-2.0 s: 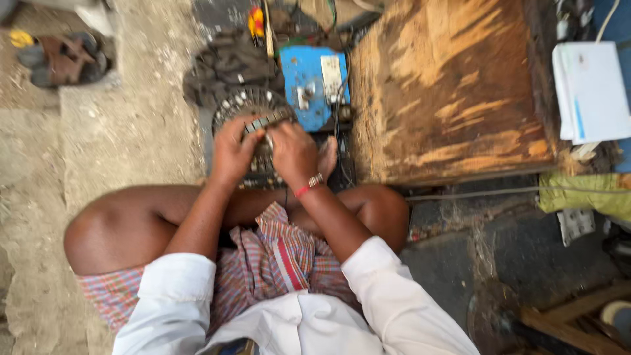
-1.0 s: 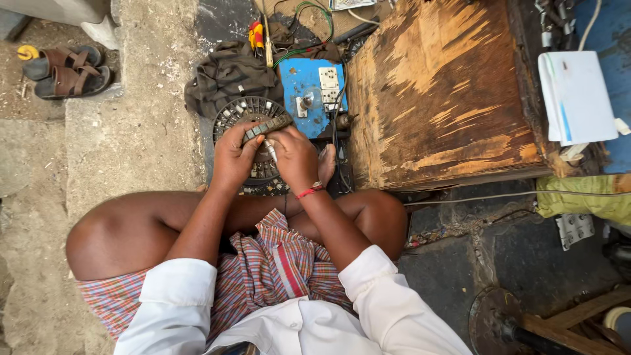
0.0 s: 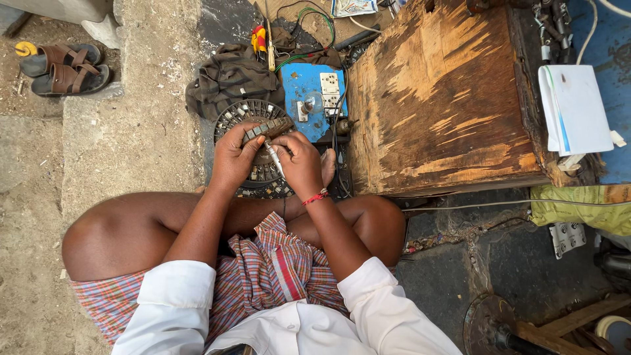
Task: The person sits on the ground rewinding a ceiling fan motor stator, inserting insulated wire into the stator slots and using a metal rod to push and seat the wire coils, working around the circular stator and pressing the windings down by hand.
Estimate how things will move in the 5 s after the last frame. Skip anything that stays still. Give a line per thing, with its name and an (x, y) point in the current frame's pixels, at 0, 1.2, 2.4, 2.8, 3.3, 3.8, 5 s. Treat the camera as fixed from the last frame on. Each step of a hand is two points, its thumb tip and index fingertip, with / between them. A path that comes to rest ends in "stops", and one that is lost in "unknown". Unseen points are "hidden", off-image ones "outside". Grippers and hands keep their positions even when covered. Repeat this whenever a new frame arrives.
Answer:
right hand: (275, 147)/(276, 143) (267, 163)/(271, 142) (265, 162)/(271, 136) (268, 155)/(279, 131) (265, 153)/(278, 130) (267, 137)/(264, 139) (271, 143)/(267, 143)

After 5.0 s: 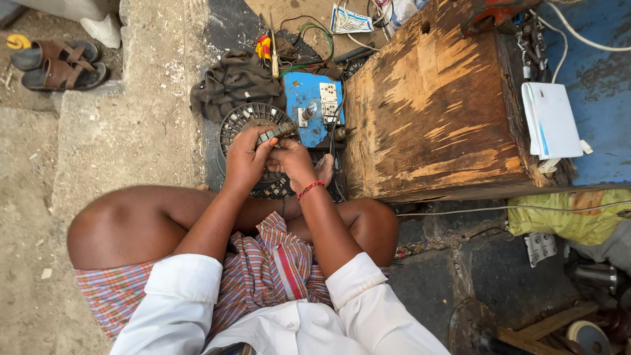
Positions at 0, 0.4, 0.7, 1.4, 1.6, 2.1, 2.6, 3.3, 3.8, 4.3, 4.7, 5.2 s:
right hand: (270, 147)/(266, 147) (281, 139)/(272, 142) (276, 158)/(280, 138) (274, 149)/(276, 136) (273, 149)/(277, 136) (273, 147)/(277, 133) (264, 144)/(263, 139) (267, 142)/(265, 140) (273, 145)/(277, 135) (274, 142)/(277, 133) (273, 147)/(275, 133) (271, 141)/(267, 140)

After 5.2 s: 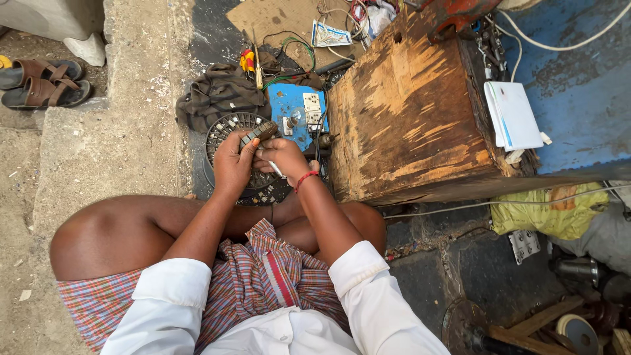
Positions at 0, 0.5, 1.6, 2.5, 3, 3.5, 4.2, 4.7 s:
slotted metal fan stator with shaft: (258, 134) (258, 134) (250, 148) (255, 158) (258, 143) (260, 145) stops
left hand: (257, 140)/(251, 135) (258, 140)/(252, 135) (223, 139)/(232, 140) (231, 139)/(238, 145) (258, 140)/(250, 135) (258, 143)/(252, 139) (260, 148)/(253, 146) (262, 151)/(253, 144)
right hand: (257, 151)/(253, 150) (262, 156)/(261, 142) (268, 160)/(260, 155) (288, 165)/(282, 162) (304, 149)/(300, 144) (277, 154)/(273, 149) (266, 162)/(265, 152) (265, 158)/(264, 152)

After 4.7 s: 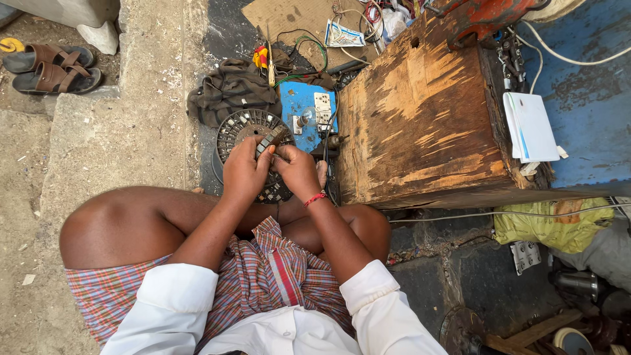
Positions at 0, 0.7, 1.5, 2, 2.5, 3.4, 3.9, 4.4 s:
slotted metal fan stator with shaft: (272, 140) (198, 137) (178, 145) (169, 134) (172, 128) (175, 129) (186, 105) (194, 104)
dark grey-brown rag: (234, 92) (234, 92) (234, 92) (231, 92) (232, 91) (230, 100) (203, 91) (229, 92)
left hand: (271, 148)/(262, 141) (174, 131)/(178, 132) (143, 147)/(149, 148) (135, 135)/(144, 139) (139, 125)/(149, 132) (145, 126)/(154, 131) (184, 99)/(185, 109) (195, 102)/(189, 109)
right hand: (272, 155)/(271, 150) (273, 152)/(274, 150) (254, 84)/(257, 60) (255, 61)/(258, 70) (253, 70)/(257, 76) (244, 108)/(247, 105) (212, 113)/(211, 109) (209, 122)/(215, 113)

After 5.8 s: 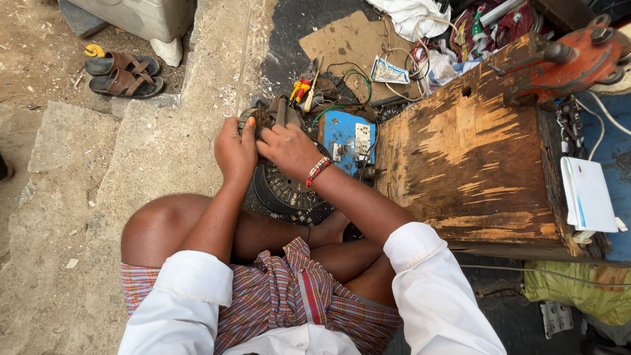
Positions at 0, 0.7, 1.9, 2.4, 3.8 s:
slotted metal fan stator with shaft: (251, 122) (256, 130) (252, 137) (248, 137) (247, 140)
left hand: (251, 120)/(245, 126) (260, 119)/(267, 121) (231, 123)/(238, 124) (228, 124)/(236, 125) (224, 131)/(231, 134)
right hand: (267, 151)/(268, 149) (273, 149)/(271, 148) (277, 126)/(275, 119) (265, 153)/(259, 148) (311, 136)/(310, 130)

